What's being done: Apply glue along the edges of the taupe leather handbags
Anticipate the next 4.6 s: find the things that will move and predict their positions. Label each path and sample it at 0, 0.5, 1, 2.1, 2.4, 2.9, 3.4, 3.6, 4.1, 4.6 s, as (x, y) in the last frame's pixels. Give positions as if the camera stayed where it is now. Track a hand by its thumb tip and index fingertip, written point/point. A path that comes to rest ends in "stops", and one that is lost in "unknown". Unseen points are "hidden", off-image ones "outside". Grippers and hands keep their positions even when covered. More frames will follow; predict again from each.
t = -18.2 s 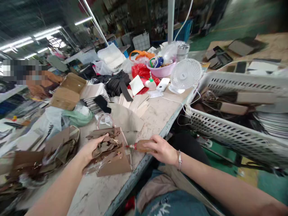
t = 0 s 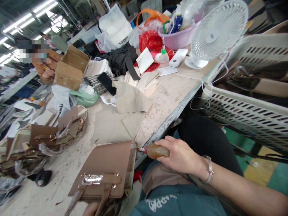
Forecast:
taupe leather handbag: hidden hidden (98, 167) (101, 153) (101, 153) (101, 151) (104, 143) (105, 143) (106, 141) (109, 137)
amber glue bottle with red nozzle: (156, 151) (153, 153) (151, 151) (151, 144) (151, 149) (151, 145) (153, 141) (152, 136) (150, 136) (151, 132)
right hand: (161, 157)/(155, 148) (158, 160)/(153, 150) (156, 157)/(150, 149) (161, 148)/(150, 142) (159, 152)/(149, 147) (159, 148)/(150, 142) (160, 145)/(151, 138) (159, 139)/(151, 132) (156, 138)/(148, 133) (158, 135)/(149, 130)

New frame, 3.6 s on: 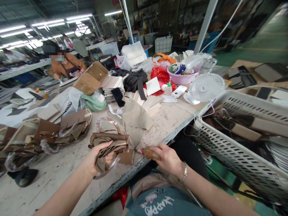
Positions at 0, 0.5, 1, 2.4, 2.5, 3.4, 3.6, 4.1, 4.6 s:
taupe leather handbag: (112, 151) (113, 149) (116, 147) (119, 143) stops
amber glue bottle with red nozzle: (151, 153) (149, 152) (150, 149) (150, 148) (150, 148) (152, 138) (152, 142) (151, 144) (152, 145)
left hand: (112, 143)/(111, 149) (113, 141)/(113, 146) (115, 139)/(117, 142) (118, 136)/(119, 139) (118, 135)/(119, 138) stops
right hand: (156, 157)/(150, 149) (154, 156)/(148, 149) (156, 153)/(149, 147) (156, 152)/(149, 145) (156, 152)/(149, 145) (157, 142)/(151, 136) (158, 146)/(152, 139) stops

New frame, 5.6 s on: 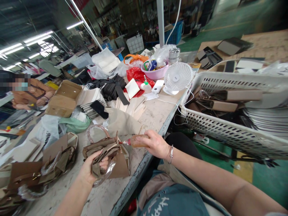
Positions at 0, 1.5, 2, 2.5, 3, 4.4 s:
taupe leather handbag: (109, 158) (84, 182) (76, 212) (82, 208) (92, 184) outside
amber glue bottle with red nozzle: (138, 141) hidden hidden (90, 205) outside (126, 179)
left hand: (104, 152)/(102, 155) (97, 177)/(98, 181) outside outside/(89, 187) (96, 187)/(90, 195) (67, 197)/(67, 188)

